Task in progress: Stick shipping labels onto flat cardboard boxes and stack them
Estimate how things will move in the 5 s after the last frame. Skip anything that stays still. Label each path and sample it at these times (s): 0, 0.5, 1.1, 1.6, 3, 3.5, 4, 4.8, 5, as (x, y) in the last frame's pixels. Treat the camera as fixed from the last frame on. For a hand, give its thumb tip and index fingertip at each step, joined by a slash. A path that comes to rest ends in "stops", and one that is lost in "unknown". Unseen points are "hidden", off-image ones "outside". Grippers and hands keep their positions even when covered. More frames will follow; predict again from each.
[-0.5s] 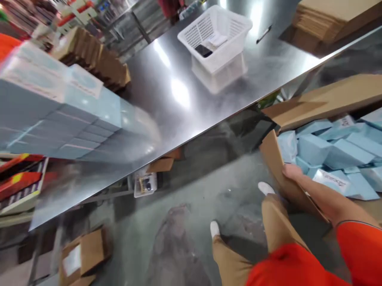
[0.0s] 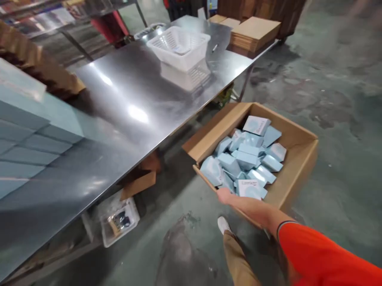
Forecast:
folded strip of shipping labels: hidden (278, 217) outside outside (251, 34) (246, 22) (228, 23) (228, 29) (228, 29)
large open carton of blue boxes: (254, 163) (246, 133) stops
black and white pen: (214, 48) (214, 48) (214, 48) (214, 48) (214, 48) (214, 48) (218, 37) (223, 17) (224, 17)
right hand: (213, 198)/(215, 196) (284, 203)/(276, 200) outside outside outside (210, 28)/(209, 36) unknown

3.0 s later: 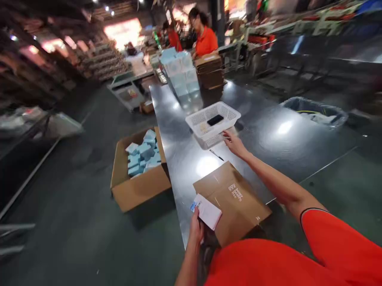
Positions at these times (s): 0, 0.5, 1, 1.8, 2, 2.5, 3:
folded strip of shipping labels: (207, 211) (215, 203) (232, 180) (229, 181) (229, 181) (230, 181) hidden
black and white pen: (216, 155) (216, 155) (226, 161) (247, 175) (248, 177) (249, 175) (249, 173)
left hand: (199, 208)/(202, 204) (209, 199)/(212, 198) (226, 178)/(231, 182) (244, 189)/(231, 181) unknown
right hand: (221, 135)/(218, 126) (242, 159)/(241, 161) unknown

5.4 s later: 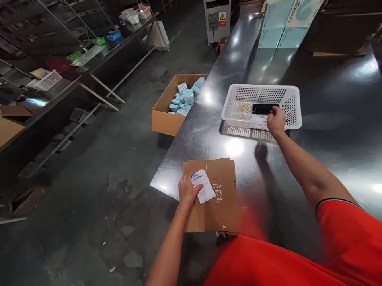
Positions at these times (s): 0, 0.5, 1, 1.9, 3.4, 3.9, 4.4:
folded strip of shipping labels: (203, 186) (201, 189) (203, 186) (198, 206) (165, 256) (166, 259) (184, 237)
black and white pen: hidden hidden (263, 109) (255, 137) stops
white shipping label: hidden hidden hidden hidden (117, 265) outside (176, 258)
left hand: (199, 184)/(193, 174) (195, 183)/(191, 180) (197, 179)/(194, 180) (188, 198)/(181, 194) (160, 267)/(165, 252) (181, 252)/(184, 254) (190, 231)/(191, 227)

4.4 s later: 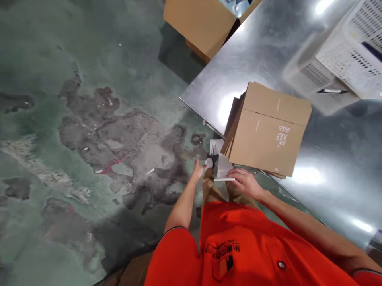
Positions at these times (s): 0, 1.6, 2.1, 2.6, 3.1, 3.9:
folded strip of shipping labels: (222, 164) (273, 176) (249, 180) (241, 166) (247, 163) (302, 199)
flat cardboard box: (270, 130) (270, 130) (270, 130) (270, 130) (267, 130) (331, 153)
white shipping label: (224, 180) (272, 144) (277, 139) (263, 137) (265, 137) (333, 158)
left hand: (212, 162)/(208, 159) (280, 169)/(275, 159) (253, 179)/(249, 164) (247, 166)/(242, 160) (254, 161)/(248, 154) (311, 184)/(292, 190)
right hand: (234, 181)/(228, 181) (297, 166)/(288, 156) (288, 141)/(281, 138) (260, 136)/(265, 124) (302, 150)/(297, 147) (304, 171)/(293, 170)

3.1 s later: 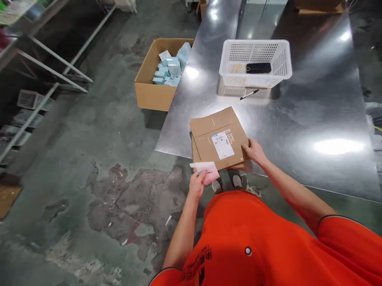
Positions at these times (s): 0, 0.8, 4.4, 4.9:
folded strip of shipping labels: (206, 172) (239, 179) (244, 170) (226, 187)
flat cardboard box: (220, 140) (274, 131) stops
white shipping label: (223, 145) (274, 135) stops
white shipping label: hidden hidden (230, 160) (219, 172)
left hand: (206, 168)/(206, 165) (236, 166)/(231, 176) (249, 168)/(241, 169) (226, 179)/(225, 175)
right hand: (245, 142)/(245, 140) (224, 161)/(224, 163) (237, 140)/(233, 140) (220, 175)/(223, 179)

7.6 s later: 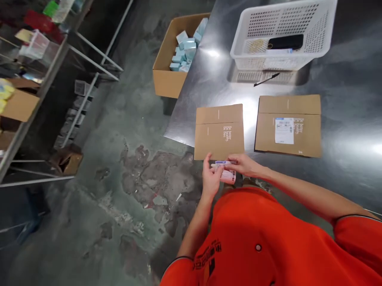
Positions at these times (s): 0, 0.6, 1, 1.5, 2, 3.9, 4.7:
folded strip of shipping labels: (225, 172) (208, 176) (205, 158) (235, 154) (226, 165) (230, 162) (210, 177)
flat cardboard box: (220, 132) (220, 132) (220, 132) (284, 117) (288, 116) hidden hidden
flat cardboard box: hidden hidden hidden (221, 128) (221, 128) (290, 117) (281, 119)
white shipping label: (223, 165) (215, 140) (214, 139) (282, 123) (283, 123) hidden hidden
white shipping label: hidden hidden hidden (233, 147) (226, 165) (288, 121) (280, 124)
white shipping label: hidden hidden hidden hidden hidden (228, 154) (217, 137)
left hand: (224, 166)/(217, 159) (205, 181)/(206, 181) (199, 161)/(203, 161) (233, 159)/(233, 160) (223, 164)/(217, 155) (232, 170)/(231, 173) (205, 172)/(205, 175)
right hand: (223, 167)/(226, 169) (218, 134)/(221, 122) (222, 137)/(224, 127) (308, 127)/(316, 119) (227, 155)/(235, 160) (270, 134)/(273, 116) (219, 133)/(220, 126)

